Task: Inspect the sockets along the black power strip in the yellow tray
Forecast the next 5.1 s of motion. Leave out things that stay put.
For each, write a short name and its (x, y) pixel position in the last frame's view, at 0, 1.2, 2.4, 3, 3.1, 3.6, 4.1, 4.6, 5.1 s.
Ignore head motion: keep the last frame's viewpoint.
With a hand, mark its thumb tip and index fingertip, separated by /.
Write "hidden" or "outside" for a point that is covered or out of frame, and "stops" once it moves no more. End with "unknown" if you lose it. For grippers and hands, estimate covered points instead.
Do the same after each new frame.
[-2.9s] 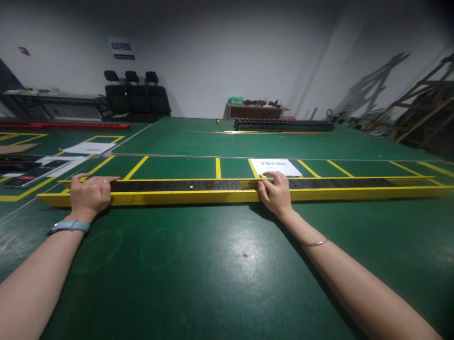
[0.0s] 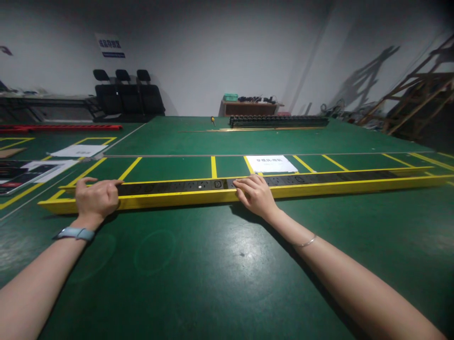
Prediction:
long yellow tray with black power strip sockets: (255, 190) (261, 189) (267, 189) (270, 188) (272, 188) (274, 188) (277, 188) stops
left hand: (113, 187)/(120, 185) (117, 184)/(124, 185) (130, 187)/(136, 186) (139, 187)/(144, 187) (143, 187)/(148, 187) (145, 188)/(150, 188) (115, 192)/(122, 187) (87, 183)/(100, 182) (88, 183)/(101, 182)
right hand: (237, 191)/(232, 184) (237, 190)/(235, 183) (242, 189)/(242, 191) (225, 200)/(217, 188) (227, 199)/(219, 187) (232, 194)/(223, 188) (236, 191)/(227, 188) (243, 190)/(236, 182) (242, 192)/(235, 184)

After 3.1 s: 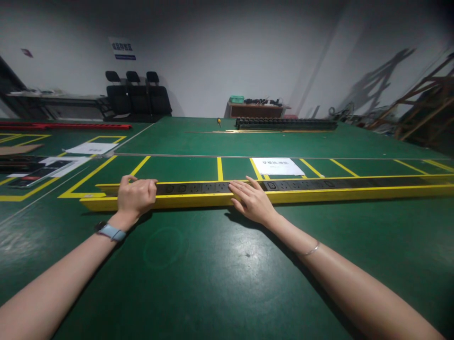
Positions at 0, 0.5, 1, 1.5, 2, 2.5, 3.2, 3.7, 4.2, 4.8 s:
long yellow tray with black power strip sockets: (279, 191) (282, 191) (285, 191) (286, 188) (287, 189) (286, 189) (287, 189) (297, 187) stops
left hand: (153, 185)/(157, 185) (155, 186)/(159, 186) (127, 188)/(133, 184) (101, 179)/(112, 178) (102, 179)/(114, 178) (103, 179)/(114, 178) (104, 178)/(115, 179) (140, 178)/(144, 178) stops
right hand: (234, 200)/(226, 188) (239, 195)/(231, 189) (243, 192)/(234, 189) (250, 192)/(244, 184) (249, 193)/(242, 185) (240, 195)/(238, 186) (252, 185)/(251, 187) (237, 195)/(230, 185) (248, 188)/(240, 184) (242, 193)/(236, 181)

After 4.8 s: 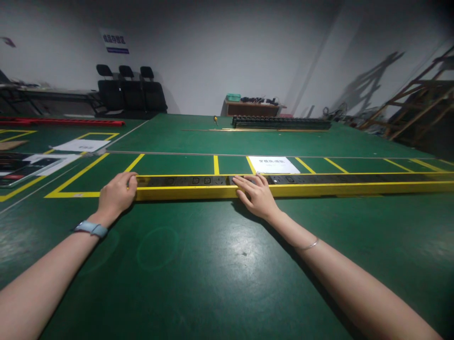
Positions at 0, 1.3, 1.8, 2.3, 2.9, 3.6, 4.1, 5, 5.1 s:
left hand: (135, 177)/(138, 175) (135, 178)/(137, 175) (134, 177)/(138, 174) (151, 180)/(153, 176) (150, 181)/(151, 176) (150, 181)/(152, 176) (150, 181)/(152, 176) (131, 176)/(141, 175) (129, 178)/(140, 176)
right hand: (238, 191)/(233, 179) (261, 179)/(257, 180) (237, 192)/(231, 180) (245, 188)/(242, 185) (261, 176)/(258, 181) (232, 195)/(225, 184) (240, 191)/(236, 184) (249, 181)/(249, 184) (249, 181)/(250, 184)

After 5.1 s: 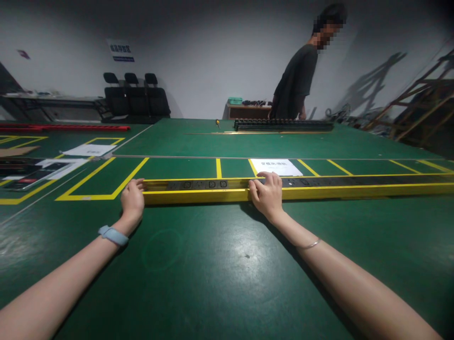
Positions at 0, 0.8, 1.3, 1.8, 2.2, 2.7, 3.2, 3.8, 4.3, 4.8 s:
long yellow tray with black power strip sockets: (303, 188) (307, 188) (312, 188) (313, 188) (312, 188) (317, 190) stops
left hand: (134, 181)/(145, 180) (151, 182)/(159, 177) (157, 181)/(167, 178) (153, 181)/(164, 182) (154, 181)/(166, 182) (161, 184)/(174, 185) (161, 183)/(174, 185) (167, 188)/(176, 183) stops
right hand: (251, 184)/(251, 187) (241, 191)/(237, 183) (249, 186)/(247, 185) (254, 185)/(253, 189) (251, 186)/(250, 187) (240, 194)/(236, 186) (254, 184)/(256, 187) (233, 199)/(229, 185) stops

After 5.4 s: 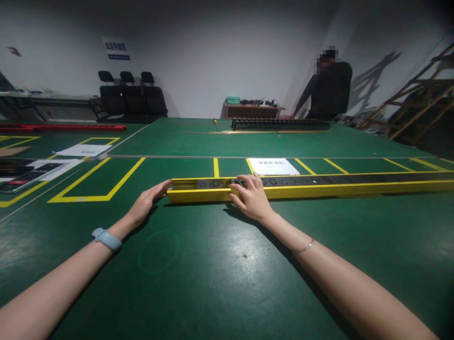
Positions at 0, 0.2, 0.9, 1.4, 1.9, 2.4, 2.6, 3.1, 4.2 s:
left hand: (162, 185)/(171, 180) (162, 185)/(171, 180) (162, 185)/(171, 179) (163, 188)/(173, 181) (168, 195)/(176, 184) (172, 196)/(181, 187) (170, 194)/(180, 186) stops
right hand: (231, 195)/(230, 187) (233, 192)/(235, 188) (240, 187)/(242, 188) (235, 193)/(233, 184) (227, 204)/(221, 190) (229, 201)/(225, 191) (234, 196)/(233, 192) (235, 196)/(234, 190) (222, 209)/(217, 194)

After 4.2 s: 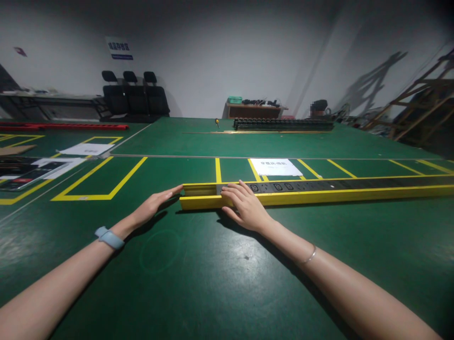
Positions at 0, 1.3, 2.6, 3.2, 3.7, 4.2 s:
long yellow tray with black power strip sockets: (323, 191) (330, 190) (361, 190) (345, 191) (333, 196) (310, 199)
left hand: (172, 192)/(183, 186) (171, 188)/(182, 190) (337, 200)/(320, 181) (332, 196)/(316, 179) (352, 211)/(349, 189) (357, 218)/(373, 198)
right hand: (224, 209)/(219, 195) (243, 193)/(241, 183) unknown

